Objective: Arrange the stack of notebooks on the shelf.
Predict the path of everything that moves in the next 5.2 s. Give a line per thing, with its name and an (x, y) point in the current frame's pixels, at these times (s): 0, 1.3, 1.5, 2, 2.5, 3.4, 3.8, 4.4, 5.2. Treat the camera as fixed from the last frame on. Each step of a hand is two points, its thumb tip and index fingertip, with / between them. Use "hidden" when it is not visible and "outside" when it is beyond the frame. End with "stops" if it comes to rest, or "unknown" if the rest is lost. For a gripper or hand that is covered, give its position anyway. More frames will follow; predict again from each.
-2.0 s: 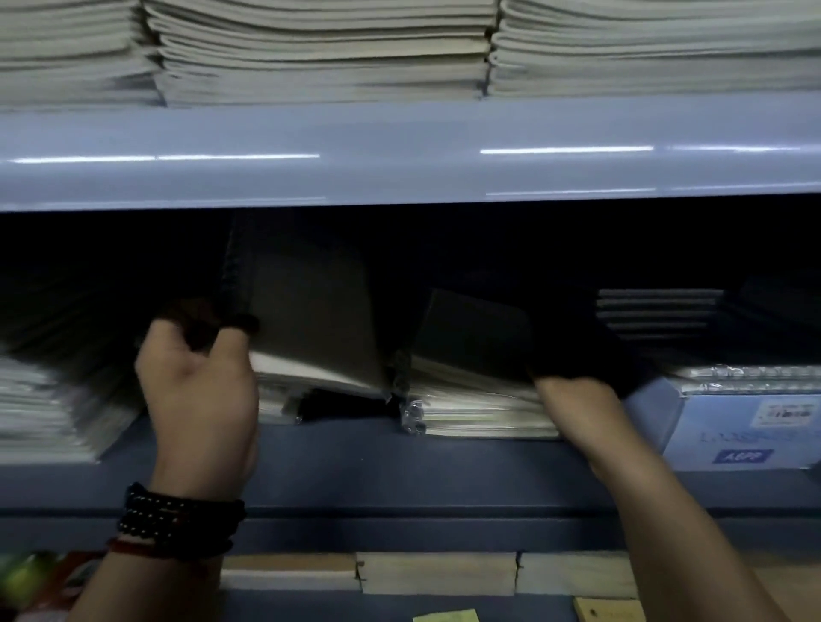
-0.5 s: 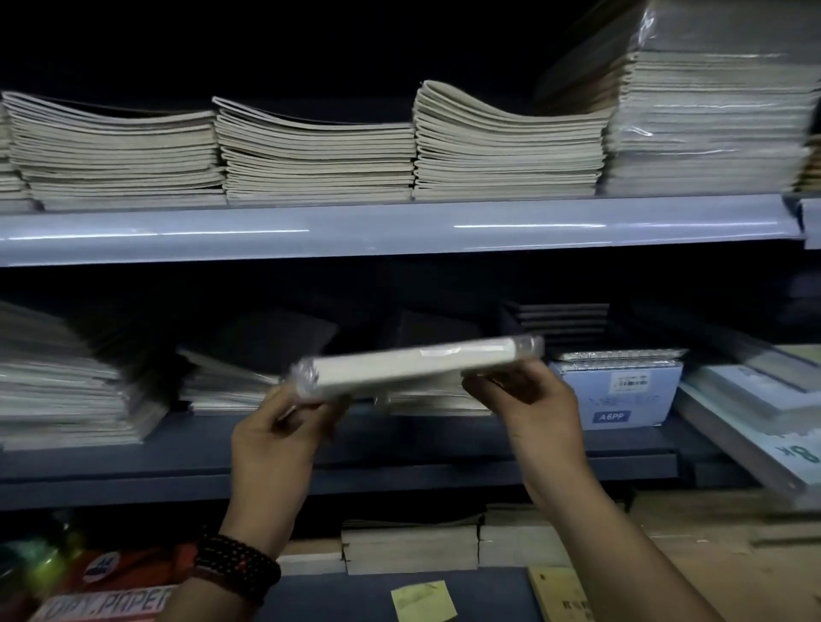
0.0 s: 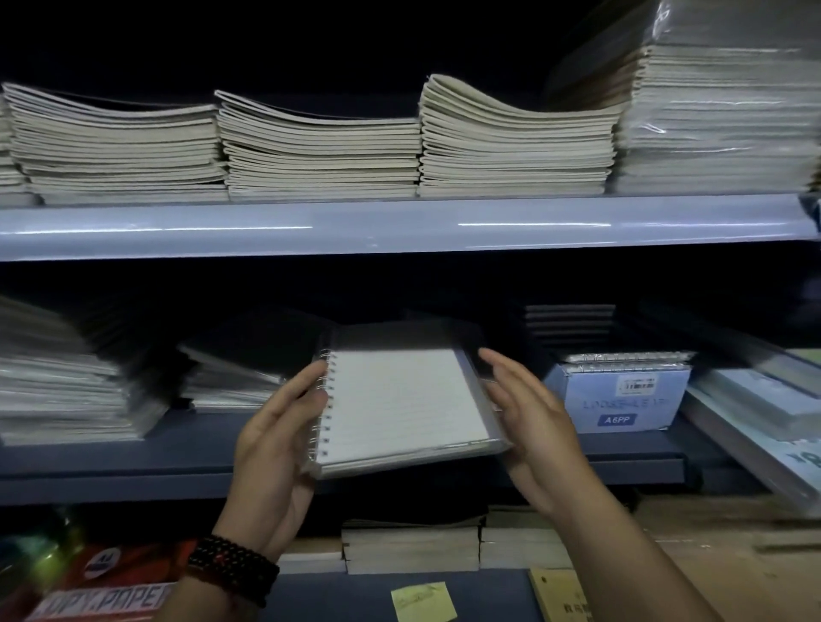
plastic-wrapped spiral notebook: (404, 400) (445, 337) (444, 339) (430, 341) (441, 340) (437, 339) stops
stack of cream spiral notebooks: hidden (450, 391) (449, 380) (434, 373) (450, 373) (442, 369) stops
left hand: (326, 400)/(329, 368) (386, 314)/(408, 331) (430, 379)/(419, 377) (412, 403)/(402, 397) (413, 402)/(391, 403) (418, 409)/(404, 383) (420, 406)/(402, 396) (414, 382)/(406, 393) (402, 401)/(398, 388)
right hand: (489, 369)/(476, 353) (495, 335)/(488, 342) (505, 338)/(496, 352) (455, 408)/(473, 378) (460, 405)/(475, 380) (466, 395)/(470, 387) (467, 392)/(474, 390) (455, 391)/(467, 386) (463, 398)/(473, 379)

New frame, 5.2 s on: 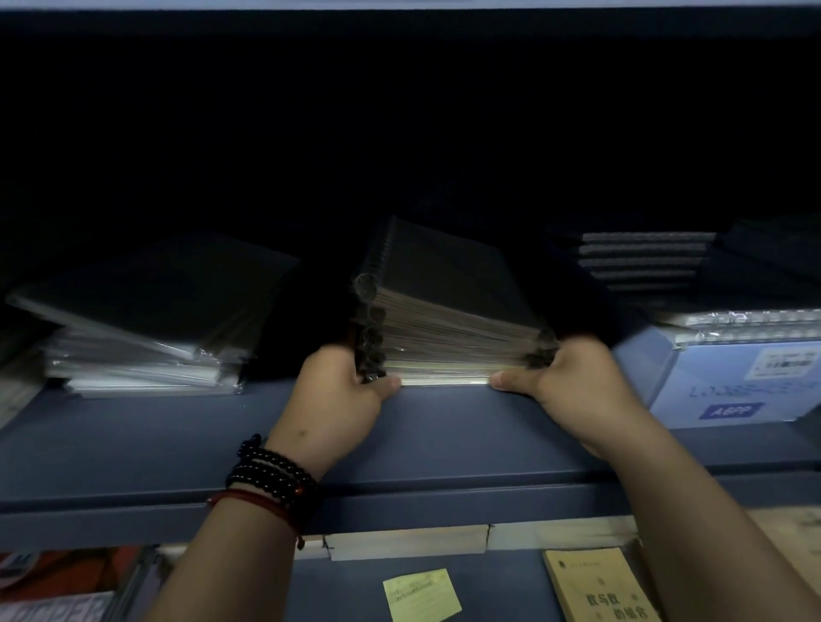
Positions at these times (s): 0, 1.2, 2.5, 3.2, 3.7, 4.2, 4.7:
plastic-wrapped spiral notebook: (445, 278) (442, 269) (453, 272) (454, 271) (468, 270) (473, 273) (477, 275)
stack of cream spiral notebooks: (449, 321) (446, 315) (455, 318) (457, 317) (469, 316) (469, 319) (474, 326)
left hand: (398, 375)/(391, 355) (399, 307)/(369, 263) (350, 251)/(374, 265) (374, 265)/(414, 273) (389, 262)/(425, 266) (368, 279)/(390, 295) (359, 423)/(354, 381)
right hand: (489, 371)/(502, 342) (481, 323)/(507, 280) (542, 265)/(524, 278) (532, 270)/(520, 267) (541, 276)/(532, 270) (563, 307)/(547, 318) (575, 402)/(596, 354)

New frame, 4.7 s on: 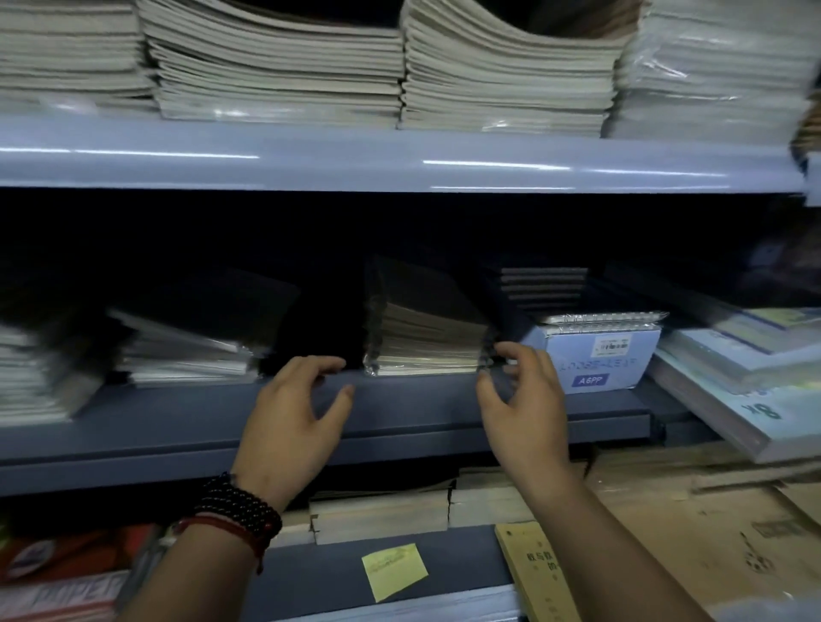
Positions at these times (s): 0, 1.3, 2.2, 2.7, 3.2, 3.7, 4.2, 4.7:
short stack of white wrapped notebooks: (203, 333) (235, 332) (250, 330) (251, 332) (248, 331) (233, 325) (240, 327) (255, 332)
left hand: (350, 386)/(345, 361) (209, 384)/(186, 367) (208, 361)/(207, 358) (197, 401)/(208, 353) (224, 368)/(211, 333) (227, 350)/(214, 317) (174, 290)/(183, 290) (173, 268)/(195, 276)
right hand: (483, 370)/(496, 342) (249, 374)/(285, 383) (261, 371)/(296, 358) (277, 377)/(297, 360) (274, 376)/(290, 366) (256, 376)/(274, 359) (266, 302)/(282, 320) (283, 304)/(288, 303)

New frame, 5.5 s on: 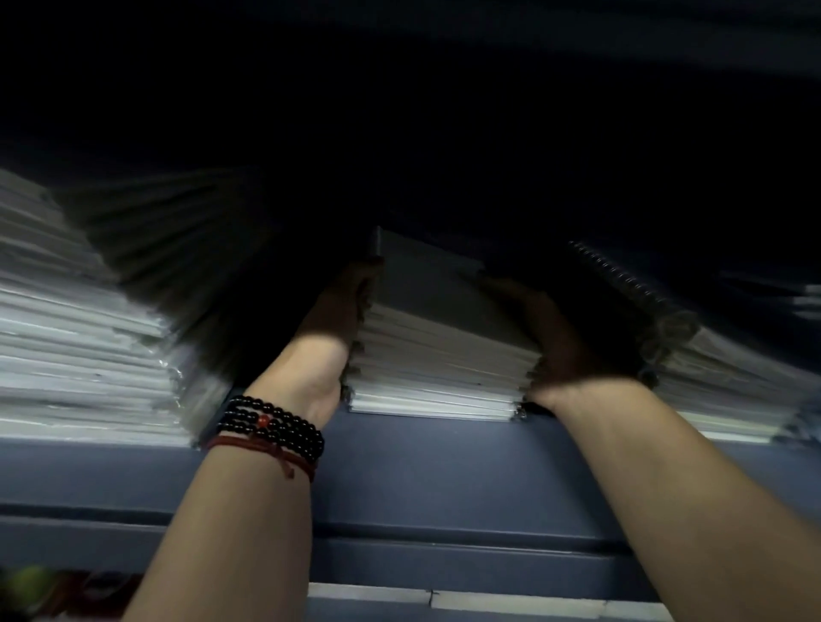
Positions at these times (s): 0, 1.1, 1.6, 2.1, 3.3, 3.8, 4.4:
short stack of white wrapped notebooks: (439, 337) (443, 335) (443, 341) (465, 341) (468, 342) (479, 343) (475, 341)
left hand: (377, 254)/(388, 296) (373, 245)/(393, 280) (354, 421)/(361, 396) (383, 400)/(381, 375) (356, 268)/(401, 275) (382, 285)/(451, 292) (390, 279)/(435, 284)
right hand: (471, 273)/(457, 294) (486, 270)/(466, 287) (528, 417)/(521, 393) (510, 411)/(529, 384) (566, 302)/(537, 308) (594, 304)/(564, 290) (579, 302)/(552, 293)

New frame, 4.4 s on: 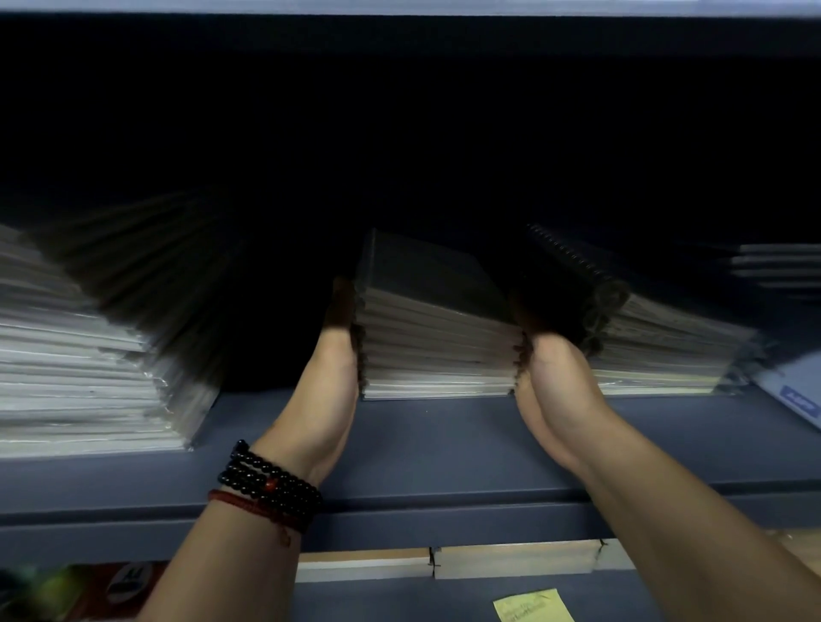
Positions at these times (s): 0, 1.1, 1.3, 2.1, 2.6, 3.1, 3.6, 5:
short stack of white wrapped notebooks: (436, 327) (431, 354) stops
tall stack of wrapped notebooks: (96, 333) (96, 333) (96, 333) (96, 333) (96, 333) outside (7, 309) (106, 347)
left hand: (348, 279)/(396, 279) (339, 392)/(343, 365) (297, 448)/(300, 407) (156, 426)/(172, 390) (72, 446)/(81, 426) outside outside (24, 395)/(78, 357)
right hand: (517, 283)/(507, 276) (511, 372)/(517, 355) (485, 432)/(499, 374) (205, 409)/(224, 359) (138, 446)/(183, 372) (82, 480)/(173, 379) (131, 453)/(174, 395) (167, 425)/(200, 373)

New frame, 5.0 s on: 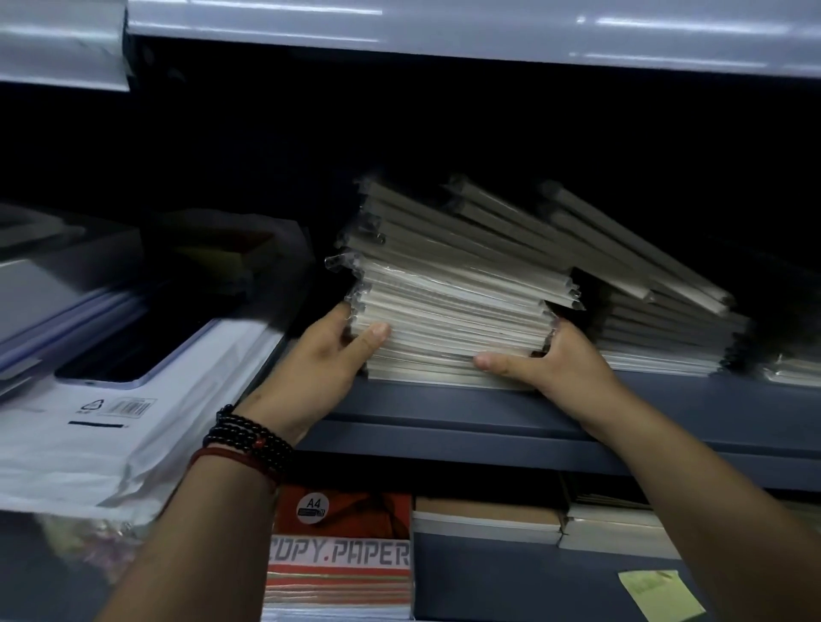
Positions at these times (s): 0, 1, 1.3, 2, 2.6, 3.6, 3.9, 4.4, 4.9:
left hand: (398, 324)/(393, 304) (347, 252)/(394, 264) (353, 251)/(398, 255) (350, 244)/(373, 252) (345, 210)/(396, 241) (338, 186)/(370, 205) (356, 186)/(378, 202) (362, 206)/(396, 219) (359, 134)/(368, 175)
right hand: (477, 362)/(486, 326) (578, 305)/(561, 295) (538, 308)/(516, 300) (532, 296)/(511, 289) (563, 292)/(547, 280) (547, 286)/(530, 274) (551, 290)/(523, 278) (544, 288)/(537, 284) (601, 314)/(597, 302)

